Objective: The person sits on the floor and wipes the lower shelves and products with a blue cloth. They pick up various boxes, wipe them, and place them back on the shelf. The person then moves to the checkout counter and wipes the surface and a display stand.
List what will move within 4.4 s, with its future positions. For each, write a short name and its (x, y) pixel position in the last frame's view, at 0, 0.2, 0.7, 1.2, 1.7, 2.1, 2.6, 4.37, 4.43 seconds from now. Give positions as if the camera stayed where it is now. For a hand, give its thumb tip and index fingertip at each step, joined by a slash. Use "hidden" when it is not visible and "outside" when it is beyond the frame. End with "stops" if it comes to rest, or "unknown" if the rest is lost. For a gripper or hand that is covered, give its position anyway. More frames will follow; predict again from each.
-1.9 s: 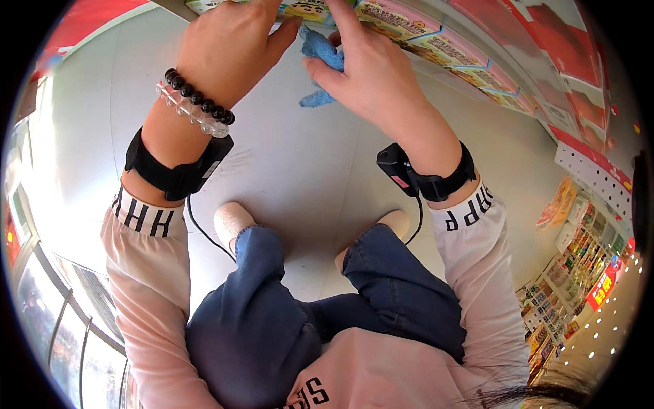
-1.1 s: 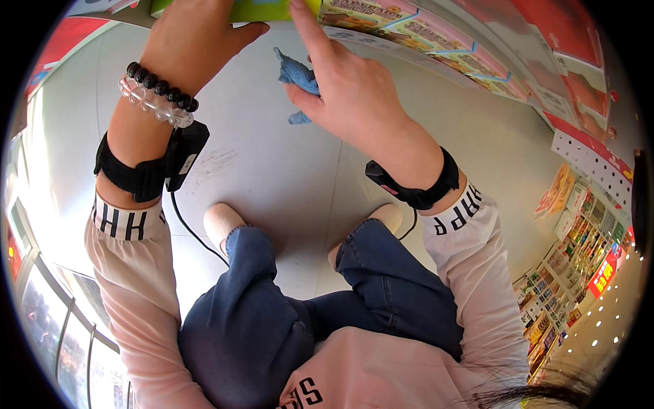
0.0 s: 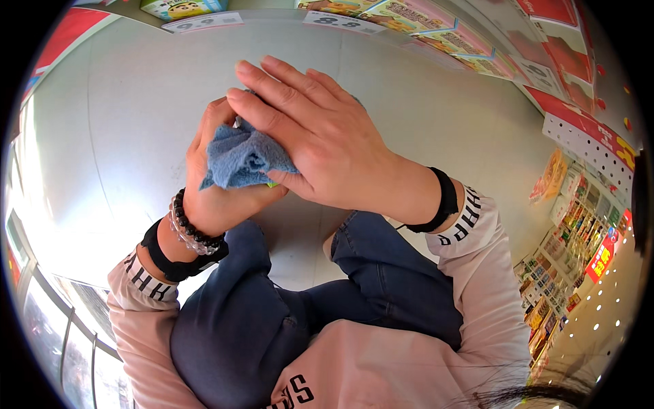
blue cloth: (243, 158) (301, 75) (279, 111) (209, 77) (206, 54) (199, 46) (201, 46) (242, 40) (250, 39)
green Crayon Shin-chan box: (272, 183) (290, 150) (316, 206) (311, 142) (285, 42) (284, 25) (280, 19) (203, 1) (203, 1)
left hand: (284, 167)/(264, 101) (277, 185)/(250, 111) (292, 251)/(298, 153) (253, 185)/(226, 89) (207, 54)/outside (196, 49)/outside (195, 48)/outside (220, 41)/outside (233, 45)/outside
right hand: (268, 155)/(241, 96) (300, 96)/(300, 60) (283, 119)/(266, 108) (326, 181)/(311, 95) (297, 47)/(311, 2) (311, 27)/outside (299, 23)/outside outside outside

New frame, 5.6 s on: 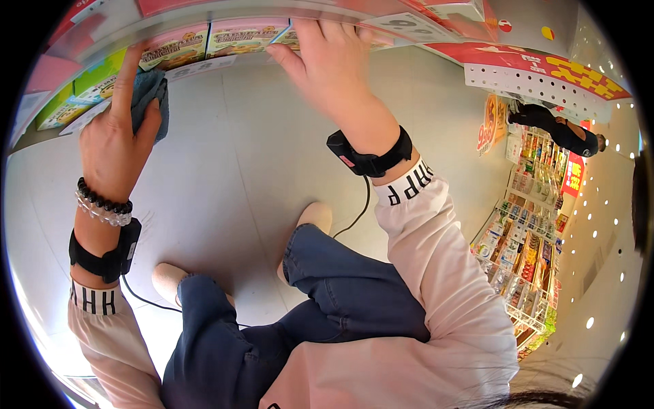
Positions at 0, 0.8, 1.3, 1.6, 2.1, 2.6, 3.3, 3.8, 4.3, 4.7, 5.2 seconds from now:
blue cloth: (149, 100) (158, 117) (126, 161) (51, 263) (85, 283) (180, 317) hidden hidden hidden hidden (587, 54)
left hand: (146, 101)/(140, 46) (152, 127)/(155, 92) (136, 165)/(114, 165) (62, 256)/(46, 254) (90, 394)/(85, 387) (184, 323)/(161, 303) unknown
right hand: (277, 49)/(284, 17) (324, 44)/(335, 14) (322, 58)/(329, 38) (365, 47)/(389, 26) outside unknown

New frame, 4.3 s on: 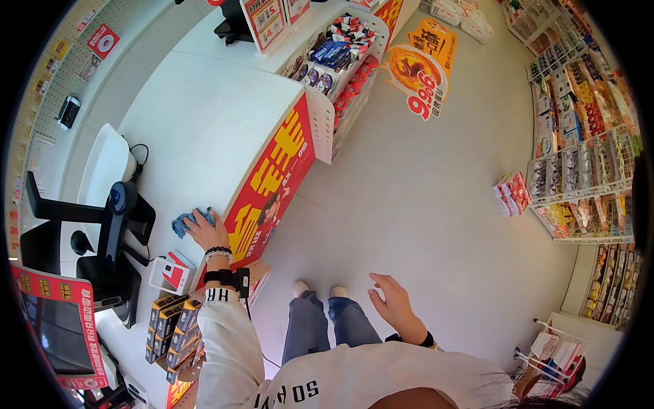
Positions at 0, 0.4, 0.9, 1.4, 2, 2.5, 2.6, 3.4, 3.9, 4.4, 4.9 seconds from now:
blue cloth: (192, 221) (215, 160) (275, 96) (221, 109) (179, 95) (202, 178) (196, 180) (193, 217) (178, 201) (167, 254) (205, 161)
left hand: (211, 213)/(192, 209) (242, 154)/(221, 148) (292, 114)/(282, 96) (242, 116)/(227, 108) (194, 100)/(182, 93) (222, 182)/(201, 170) (219, 187)/(196, 176) (215, 204)/(195, 210) (204, 193)/(181, 199) (183, 237)/(166, 252) (233, 160)/(212, 156)
right hand: (370, 292)/(371, 277) (337, 240)/(336, 221) (326, 172)/(322, 154) (269, 126)/(260, 113) (276, 130)/(265, 116) (275, 127)/(265, 115) (277, 126)/(266, 114) (275, 123)/(265, 111) (275, 120)/(263, 108) (275, 122)/(263, 110) (278, 123)/(270, 115)

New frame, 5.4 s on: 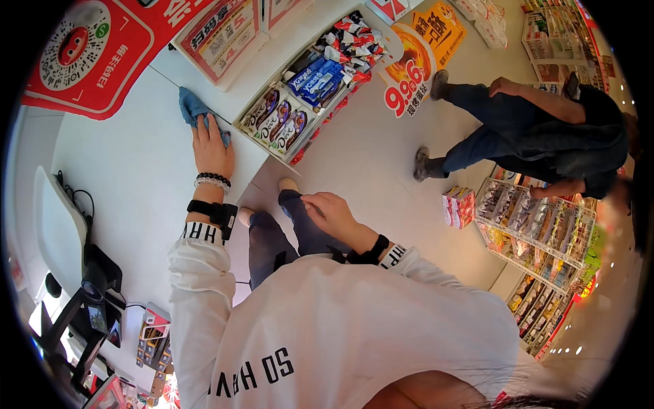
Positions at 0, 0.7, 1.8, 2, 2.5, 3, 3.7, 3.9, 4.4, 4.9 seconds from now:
blue cloth: (200, 112) (251, 99) (319, 171) (315, 166) (179, 241) (207, 214) (292, 225) (301, 226) (309, 227) (340, 206)
red QR discount sign stand: (220, 41) (220, 41) (197, 62) (205, 90) (271, 185) (221, 232) (169, 121) (183, 91) (207, 43) (206, 37)
left hand: (225, 139)/(209, 116) (239, 180)/(209, 160) (181, 102)/(180, 100) (180, 138)/(178, 131) (214, 230)/(212, 217) (202, 245)/(204, 232) (166, 142)/(169, 137) (178, 114)/(181, 108) (197, 68)/(197, 64) (198, 130)/(192, 115)
right hand: (307, 207)/(304, 201) (249, 114)/(247, 96) (326, 170)/(324, 160) (322, 169)/(326, 139) (211, 266)/(194, 286) (238, 240)/(226, 235) (307, 243)/(296, 232) (314, 247)/(305, 234) (319, 248)/(313, 236) (345, 228)/(341, 214)

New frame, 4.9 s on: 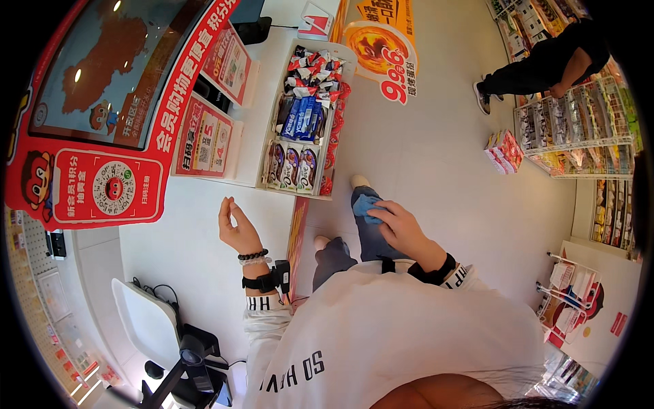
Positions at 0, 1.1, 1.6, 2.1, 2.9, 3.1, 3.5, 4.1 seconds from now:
blue cloth: (368, 209) (417, 89) (418, 66) (330, 78) (304, 153) (306, 129) (336, 73) hidden
red free-drink promotion sign stand: (229, 64) (233, 73) (287, 73) (342, 61) (270, 118) (292, 112) (309, 110) (365, 119)
left hand: (233, 201)/(223, 193) (230, 102)/(223, 105) (275, 120)/(267, 118) (324, 155)/(315, 139) (269, 188)/(256, 172) (276, 176)/(268, 161) (281, 177)/(272, 161) (319, 145)/(324, 136)
right hand: (382, 224)/(370, 214) (431, 104)/(421, 94) (418, 78)/(417, 53) (334, 134)/(324, 125) (334, 152)/(323, 148) (333, 148)/(318, 145) (349, 81)/(324, 67) (349, 111)/(331, 110)

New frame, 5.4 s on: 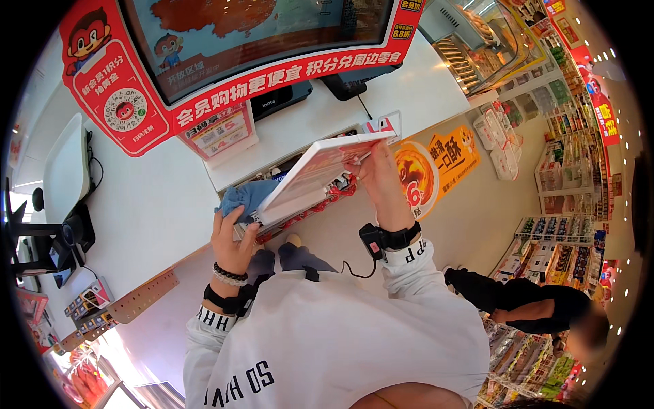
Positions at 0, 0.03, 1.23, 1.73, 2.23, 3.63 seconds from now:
blue cloth: (245, 199) (240, 198) (216, 170) stops
red QR discount sign stand: (222, 134) (222, 134) (226, 143) (230, 146) (229, 144) (223, 146)
red free-drink promotion sign stand: (318, 174) (322, 166) (283, 114) stops
left hand: (253, 221)/(244, 210) (244, 221)/(235, 211) (192, 156)/(194, 154) (199, 161)/(201, 161) (197, 159)/(200, 159) (209, 167)/(206, 163)
right hand: (374, 142)/(362, 133) (373, 137)/(361, 128) (313, 74)/(307, 72) (327, 74)/(313, 79) (328, 74)/(315, 79) (324, 88)/(305, 89)

